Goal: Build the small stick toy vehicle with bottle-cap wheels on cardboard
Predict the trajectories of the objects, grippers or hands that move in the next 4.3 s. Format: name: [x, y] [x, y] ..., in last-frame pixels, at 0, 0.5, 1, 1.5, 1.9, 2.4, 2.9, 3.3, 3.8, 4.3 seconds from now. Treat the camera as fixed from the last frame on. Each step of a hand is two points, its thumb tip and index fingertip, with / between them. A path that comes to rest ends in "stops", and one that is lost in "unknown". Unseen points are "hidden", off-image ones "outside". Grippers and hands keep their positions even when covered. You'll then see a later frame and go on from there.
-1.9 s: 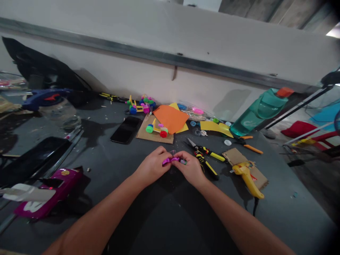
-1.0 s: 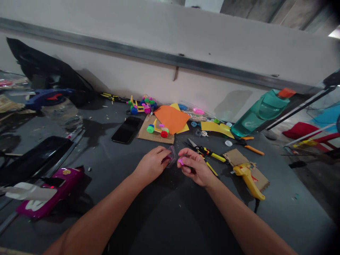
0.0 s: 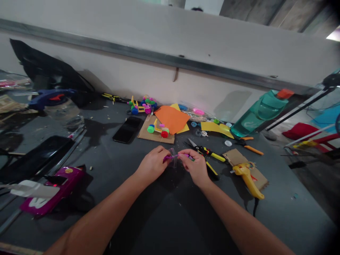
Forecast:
small clear plastic bag of magenta clay: [171, 157] [170, 157] [171, 157] [171, 157] [171, 159] [172, 162] [170, 157] [171, 159] [169, 164] [168, 163]
small lump of green clay: [191, 158] [184, 162] [184, 162] [187, 162] [185, 163] [187, 162] [186, 164] [185, 166] [188, 171] [188, 171]
left hand: [169, 159]/[171, 158] [170, 160]/[174, 156] [170, 159]/[172, 159] [171, 159]/[173, 158] [171, 160]/[173, 160] [171, 161]/[172, 161] [169, 156]/[174, 154] [170, 154]/[171, 154] [175, 160]/[175, 158] [171, 167]/[175, 159]
right hand: [179, 155]/[178, 155] [176, 160]/[175, 154] [174, 160]/[173, 153] [177, 159]/[175, 157] [176, 162]/[174, 157] [176, 163]/[177, 164] [181, 157]/[182, 157] [178, 164]/[174, 165] [179, 167]/[175, 167] [179, 167]/[175, 168]

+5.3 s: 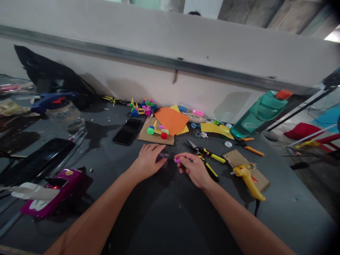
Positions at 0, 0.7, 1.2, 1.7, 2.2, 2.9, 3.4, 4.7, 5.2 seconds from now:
small clear plastic bag of magenta clay: [164, 158] [159, 158] [156, 159] [153, 154] [157, 158] [187, 130] stops
small lump of magenta clay: [177, 160] [173, 161] hidden hidden hidden [154, 155] [154, 155] [168, 156] [168, 157]
small lump of green clay: [191, 160] [188, 164] [180, 164] [160, 155] [162, 159] [191, 134] [191, 131] stops
left hand: [164, 158]/[167, 147] [174, 163]/[177, 159] [145, 147]/[150, 148] [153, 152]/[152, 157] [157, 160]/[157, 164] [161, 156]/[162, 155] [160, 156]/[162, 154] [167, 154]/[168, 160] [168, 154]/[168, 161]
right hand: [179, 159]/[176, 158] [177, 161]/[175, 161] [178, 167]/[176, 160] [160, 160]/[158, 148] [160, 167]/[157, 151] [189, 130]/[194, 134] [190, 126]/[194, 132] [166, 159]/[165, 153] [168, 159]/[164, 154]

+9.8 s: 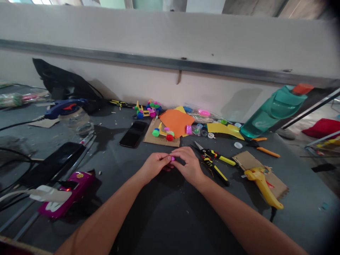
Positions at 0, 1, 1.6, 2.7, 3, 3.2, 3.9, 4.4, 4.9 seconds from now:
small lump of magenta clay: [173, 159] [175, 158] hidden hidden hidden [166, 157] [172, 156] stops
left hand: [174, 157]/[175, 163] [175, 158]/[176, 162] [157, 143]/[171, 142] [157, 143]/[173, 144] [156, 144]/[172, 143] [156, 143]/[172, 143] [173, 154]/[176, 158] stops
right hand: [172, 161]/[171, 156] [173, 159]/[171, 156] [152, 181]/[158, 151] [153, 192]/[159, 155] [153, 190]/[158, 156] [167, 166]/[161, 152] [171, 160]/[171, 149] [171, 161]/[169, 150] [174, 158]/[170, 151]

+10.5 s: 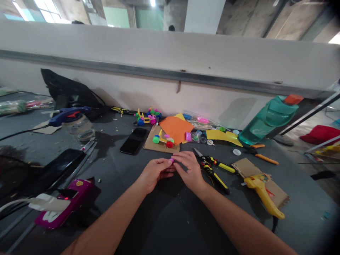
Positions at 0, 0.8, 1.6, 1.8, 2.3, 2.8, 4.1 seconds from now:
right hand: [176, 163]/[171, 158] [178, 168]/[169, 155] [173, 171]/[169, 153] [173, 168]/[169, 155] stops

